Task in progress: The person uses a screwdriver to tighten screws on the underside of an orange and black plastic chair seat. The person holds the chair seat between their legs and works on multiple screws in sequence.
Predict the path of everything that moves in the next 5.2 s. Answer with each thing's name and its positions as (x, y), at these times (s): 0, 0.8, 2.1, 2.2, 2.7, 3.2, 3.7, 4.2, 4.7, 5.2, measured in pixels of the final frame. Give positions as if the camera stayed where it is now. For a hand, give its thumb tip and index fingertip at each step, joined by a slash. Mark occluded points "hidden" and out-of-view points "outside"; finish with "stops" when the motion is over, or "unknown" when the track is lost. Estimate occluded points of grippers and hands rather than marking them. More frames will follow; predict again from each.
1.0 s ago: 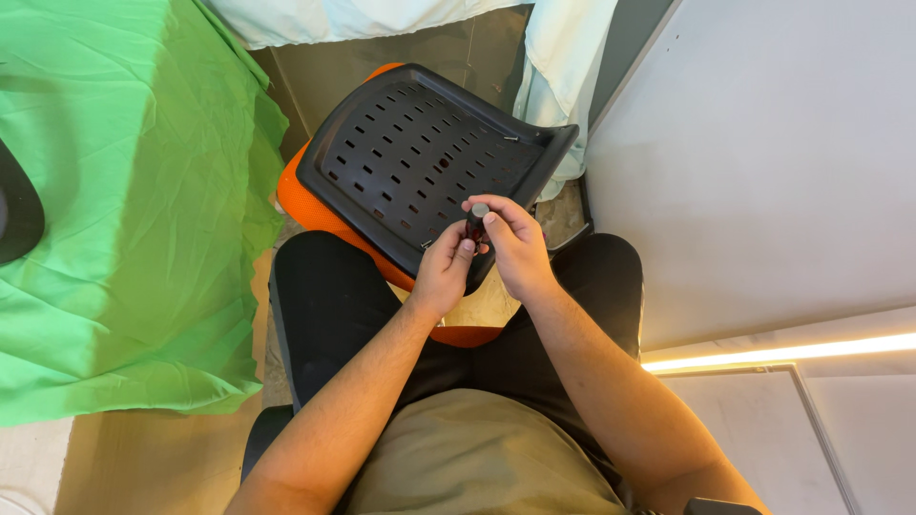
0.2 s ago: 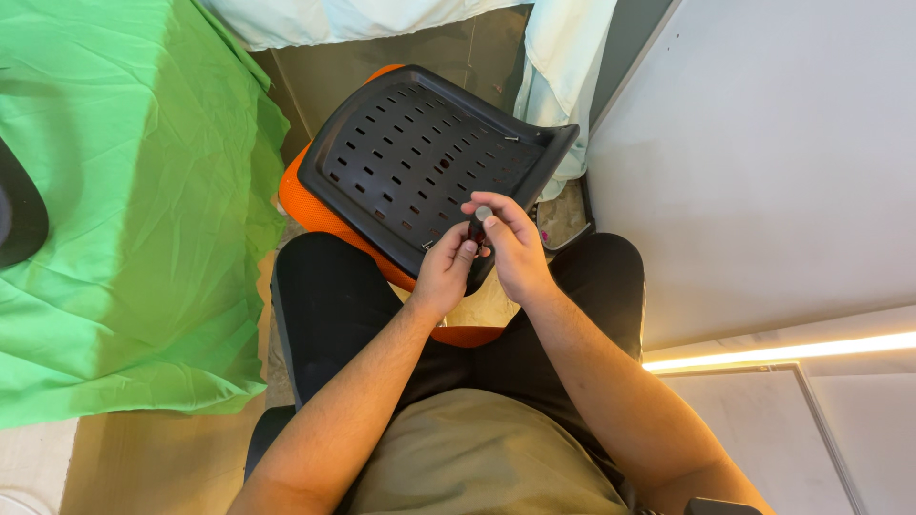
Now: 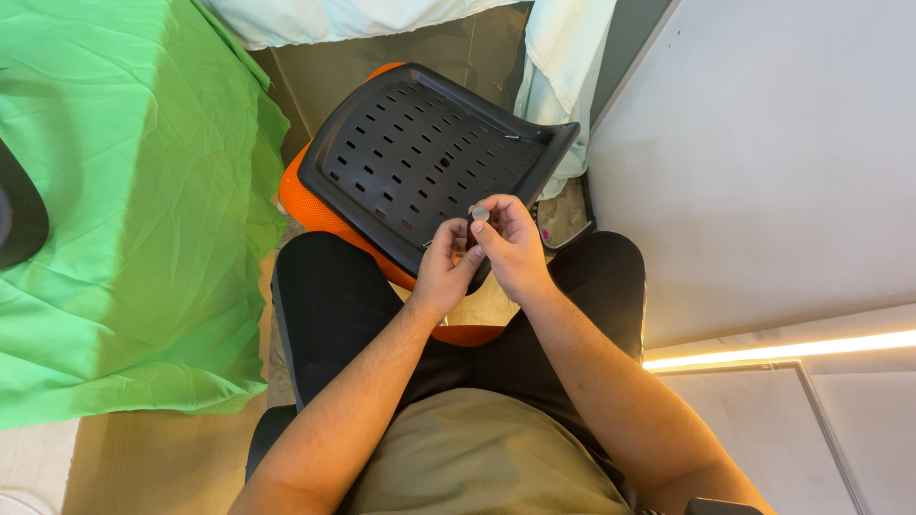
black and red screwdriver with grey cap: (477, 227) (477, 226) (467, 234) (469, 235) (468, 245) (468, 237) (462, 232) (461, 237) (452, 239) (448, 238)
left hand: (481, 247)/(476, 228) (476, 243)/(486, 230) (470, 246)/(476, 229) (475, 252)/(469, 230) (490, 288)/(469, 265) (483, 289)/(462, 267) (455, 257)/(454, 256) (451, 262)/(442, 262) (444, 258)/(441, 261) (443, 259)/(442, 262)
right hand: (478, 220)/(481, 203) (485, 225)/(475, 202) (470, 231)/(463, 210) (465, 233)/(471, 211) (462, 232)/(463, 217) (458, 244)/(466, 211) (449, 243)/(460, 211) (453, 247)/(460, 219) (445, 249)/(447, 227) (442, 249)/(444, 221)

